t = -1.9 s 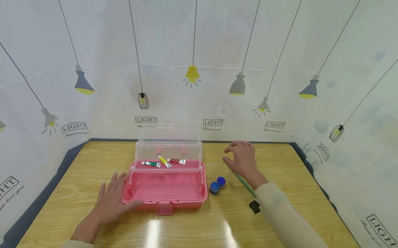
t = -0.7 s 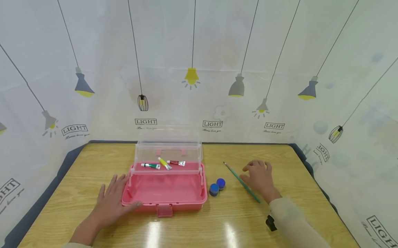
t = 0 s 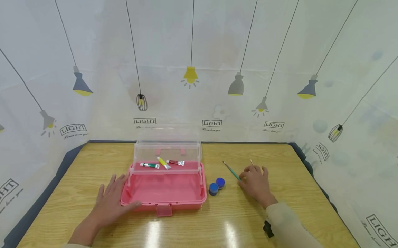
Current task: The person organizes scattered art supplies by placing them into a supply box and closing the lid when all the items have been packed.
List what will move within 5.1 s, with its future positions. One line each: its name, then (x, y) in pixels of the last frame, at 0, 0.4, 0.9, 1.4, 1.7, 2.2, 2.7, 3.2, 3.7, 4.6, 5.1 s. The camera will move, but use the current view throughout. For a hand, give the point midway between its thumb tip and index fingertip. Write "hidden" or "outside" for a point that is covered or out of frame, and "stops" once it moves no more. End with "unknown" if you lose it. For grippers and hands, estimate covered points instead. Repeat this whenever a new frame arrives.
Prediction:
teal paintbrush: (238, 178) (238, 178) (236, 177) (236, 168) (234, 163) (230, 157) (220, 149) (204, 143) (191, 142) (173, 142) (168, 141)
right hand: (237, 177) (238, 177) (239, 176) (238, 168) (237, 163) (234, 156) (225, 149) (210, 144) (199, 142) (182, 141) (177, 139)

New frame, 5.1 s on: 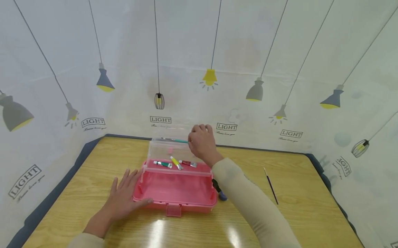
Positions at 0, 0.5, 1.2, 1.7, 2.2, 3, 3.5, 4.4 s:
right hand: (191, 140) (188, 140) (186, 141) (187, 139) (195, 139) (221, 140) (242, 149) (266, 162)

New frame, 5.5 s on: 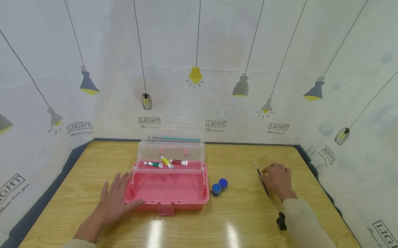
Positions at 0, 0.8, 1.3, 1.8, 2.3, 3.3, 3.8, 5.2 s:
thin dark blue paintbrush: (261, 178) (260, 175) (258, 177) (257, 177) (256, 175) (245, 165) (238, 159) (201, 136)
right hand: (259, 172) (258, 174) (259, 176) (258, 177) (257, 174) (247, 164) (240, 158) (205, 137)

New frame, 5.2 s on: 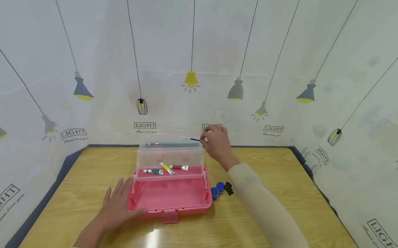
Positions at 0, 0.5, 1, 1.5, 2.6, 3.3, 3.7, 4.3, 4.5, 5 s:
thin dark blue paintbrush: (197, 140) (179, 136) (168, 143) (167, 146) (164, 146) (169, 146) stops
right hand: (201, 140) (185, 136) (177, 141) (175, 145) (171, 144) (192, 138) (208, 141) (224, 152) (226, 157) (224, 172)

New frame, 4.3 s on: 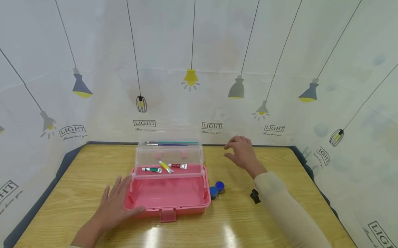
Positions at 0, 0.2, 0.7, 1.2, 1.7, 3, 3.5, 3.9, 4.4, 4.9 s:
small paint jar with royal blue lid: (220, 187) (220, 187) (220, 187) (220, 187) (220, 186) (221, 168) (214, 157) (210, 145) (203, 135) (196, 130)
right hand: (224, 151) (226, 156) (224, 171) (220, 183) (218, 185) (219, 167) (214, 156) (209, 146) (202, 135) (197, 130)

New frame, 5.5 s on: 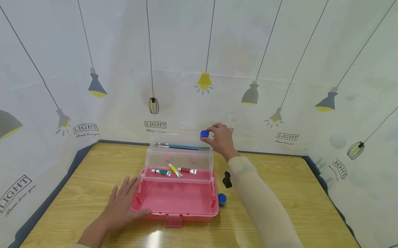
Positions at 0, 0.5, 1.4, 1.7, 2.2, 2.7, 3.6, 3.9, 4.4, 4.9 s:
right hand: (205, 135) (205, 138) (204, 137) (204, 136) (208, 136) (216, 139) (228, 159) (228, 169) (226, 185) (223, 194)

